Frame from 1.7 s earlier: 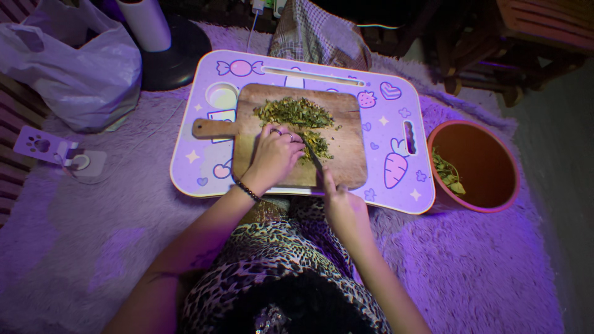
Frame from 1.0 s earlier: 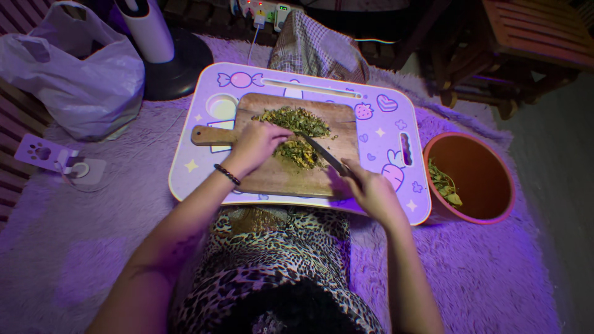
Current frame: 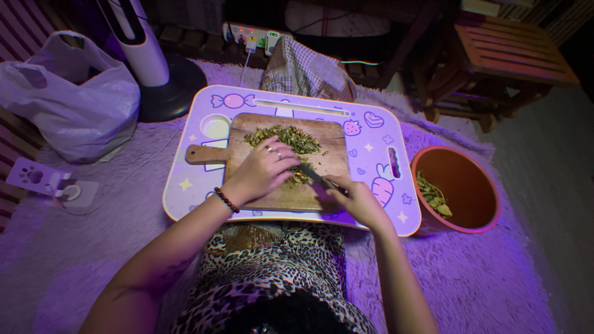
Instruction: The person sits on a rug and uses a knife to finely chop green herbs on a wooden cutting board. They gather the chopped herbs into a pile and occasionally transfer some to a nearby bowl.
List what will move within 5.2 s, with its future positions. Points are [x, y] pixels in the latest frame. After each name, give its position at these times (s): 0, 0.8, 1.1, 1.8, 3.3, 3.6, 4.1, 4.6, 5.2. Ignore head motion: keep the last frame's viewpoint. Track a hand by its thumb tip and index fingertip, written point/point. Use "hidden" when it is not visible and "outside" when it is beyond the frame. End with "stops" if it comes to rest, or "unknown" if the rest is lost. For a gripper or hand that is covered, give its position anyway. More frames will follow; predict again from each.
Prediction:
small kitchen knife: [323, 182] [337, 183] [327, 189] [316, 158] [331, 182] [331, 167] [335, 187] [333, 162] [337, 159]
left hand: [289, 176]/[295, 164] [273, 162]/[282, 156] [275, 158]/[278, 152] [276, 162]/[284, 137] [288, 155]/[287, 152] [282, 154]/[288, 144] [281, 159]/[285, 156] [282, 153]/[285, 147] [278, 151]/[284, 149]
right hand: [328, 192]/[324, 176] [351, 198]/[344, 181] [342, 197]/[332, 187] [328, 165]/[322, 154] [343, 187]/[335, 180] [342, 174]/[337, 163] [351, 191]/[345, 183] [345, 165]/[339, 158] [349, 162]/[344, 155]

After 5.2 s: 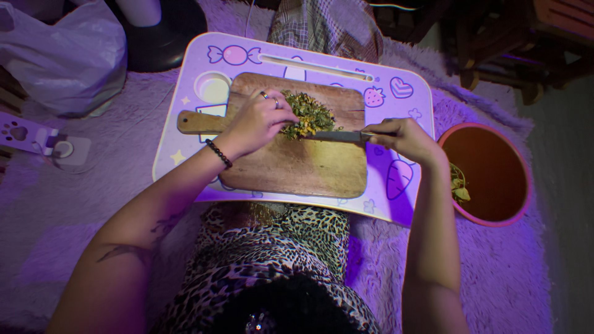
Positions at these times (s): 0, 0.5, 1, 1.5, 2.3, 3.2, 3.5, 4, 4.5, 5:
small kitchen knife: [356, 136] [364, 135] [365, 135] [350, 152] [351, 160] [355, 159] [338, 174] stops
left hand: [287, 125]/[293, 123] [299, 120]/[315, 116] [296, 120]/[298, 116] [299, 114]/[299, 102] [284, 114]/[289, 102] [303, 133]/[305, 131] [290, 117]/[294, 113] [318, 127]/[327, 115] [338, 129]/[348, 117] [386, 156]/[395, 148]
right hand: [371, 142]/[365, 133] [383, 140]/[374, 132] [380, 150]/[376, 136] [363, 166]/[358, 147] [366, 172]/[362, 155] [368, 172]/[366, 155] [354, 183]/[353, 172] [419, 169]/[418, 165] [430, 186]/[436, 183] [460, 176]/[459, 171]

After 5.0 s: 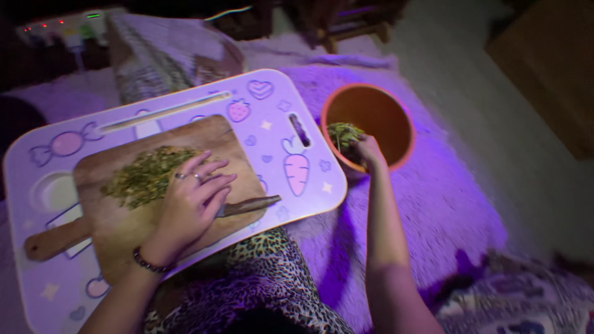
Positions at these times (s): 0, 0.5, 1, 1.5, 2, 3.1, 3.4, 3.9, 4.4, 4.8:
broad-leaved green sprig: hidden [368, 121] [328, 133] [252, 169] stops
bunch of wilted yellow-green herb stems: hidden hidden hidden hidden hidden [380, 101] [363, 97] [282, 177] [289, 167] [284, 163]
left hand: [227, 190]/[232, 179] [268, 187]/[279, 174] [243, 171]/[250, 155] [221, 171]/[228, 159] [220, 172]/[224, 160] [201, 182]/[206, 171] [199, 184]/[202, 173] [200, 187]/[204, 177] [205, 189]/[210, 180] [249, 178]/[246, 175]
right hand: [351, 143]/[349, 139] [371, 130]/[368, 122] [332, 137]/[324, 126] [333, 125]/[333, 114] [330, 169]/[330, 162] [384, 106]/[382, 98] [370, 108]/[362, 98] [292, 192]/[282, 171] [288, 148]/[289, 141] [289, 140]/[283, 132]

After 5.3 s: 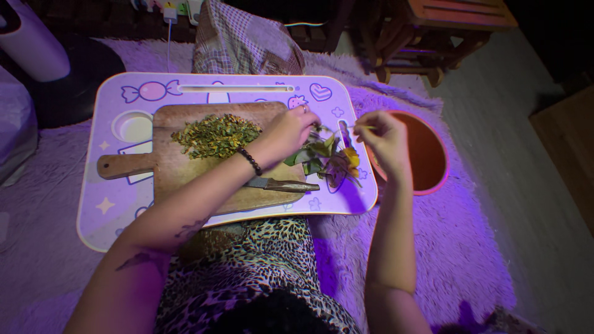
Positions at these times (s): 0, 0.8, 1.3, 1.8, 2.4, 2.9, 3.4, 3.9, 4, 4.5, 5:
bunch of wilted yellow-green herb stems: [338, 151] [320, 138] [319, 137] [341, 138] [330, 142] [278, 116] [261, 135] [282, 142] [282, 143] [278, 150] [291, 156]
left hand: [312, 130]/[317, 125] [319, 122]/[319, 118] [318, 121]/[319, 117] [321, 130]/[326, 118] [329, 129]/[336, 111] [279, 94]/[288, 95] [262, 118]/[270, 119] [281, 125]/[289, 121] [280, 129]/[288, 124] [275, 128]/[282, 128] [294, 150]/[298, 155]
right hand: [356, 130]/[359, 125] [324, 130]/[327, 122] [321, 133]/[324, 126] [351, 129]/[351, 121] [332, 125]/[333, 120] [335, 131]/[334, 118] [328, 134]/[331, 132] [297, 144]/[301, 138] [295, 147]/[298, 141] [290, 157]/[294, 154] [303, 141]/[303, 134]

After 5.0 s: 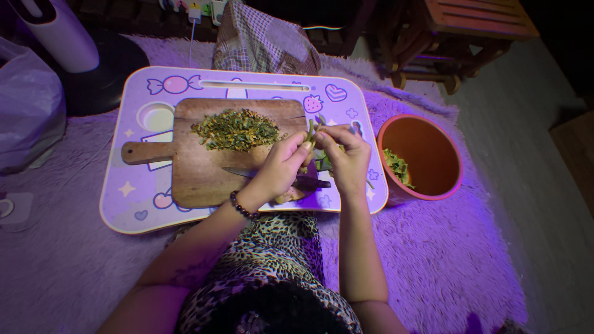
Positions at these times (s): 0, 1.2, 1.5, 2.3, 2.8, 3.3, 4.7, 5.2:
small kitchen knife: [297, 182] [275, 174] [280, 175] [294, 185] [290, 194] [286, 194] [274, 192] [269, 184]
bunch of wilted yellow-green herb stems: [306, 150] [114, 161] [159, 180] [172, 179] [180, 179] [191, 179] stops
left hand: [310, 145]/[314, 150] [184, 156]/[189, 147] [208, 171]/[215, 162] [49, 149]/[60, 140] [232, 176]/[237, 166] [245, 173]/[248, 164] [252, 169]/[250, 165] [250, 168]/[248, 166]
right hand: [320, 136]/[320, 129] [285, 179]/[284, 158] [291, 184]/[288, 170] [304, 192]/[305, 183] [300, 202]/[300, 192] [295, 205]/[297, 192] [292, 220]/[285, 188] [285, 211]/[277, 176]

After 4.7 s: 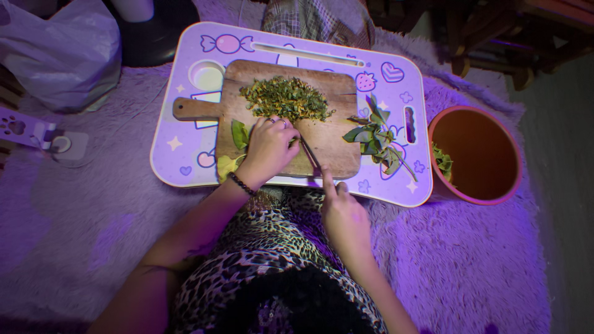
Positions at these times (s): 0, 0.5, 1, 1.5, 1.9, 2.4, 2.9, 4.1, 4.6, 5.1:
small kitchen knife: [319, 170] [314, 161] [315, 164] [310, 156] [317, 165] [306, 159] [314, 168] [309, 167] [306, 158] [312, 165]
left hand: [297, 143]/[296, 138] [296, 141]/[294, 138] [292, 140]/[291, 136] [292, 138]/[290, 136] [292, 140]/[289, 137] [289, 140]/[288, 137] stops
right hand: [331, 201]/[329, 167] [325, 191]/[323, 154] [330, 193]/[326, 161] [325, 188]/[320, 152] [327, 190]/[325, 159] [318, 184]/[313, 148] [322, 186]/[323, 158] [321, 195]/[320, 160] [317, 189]/[315, 153] [323, 190]/[320, 158]

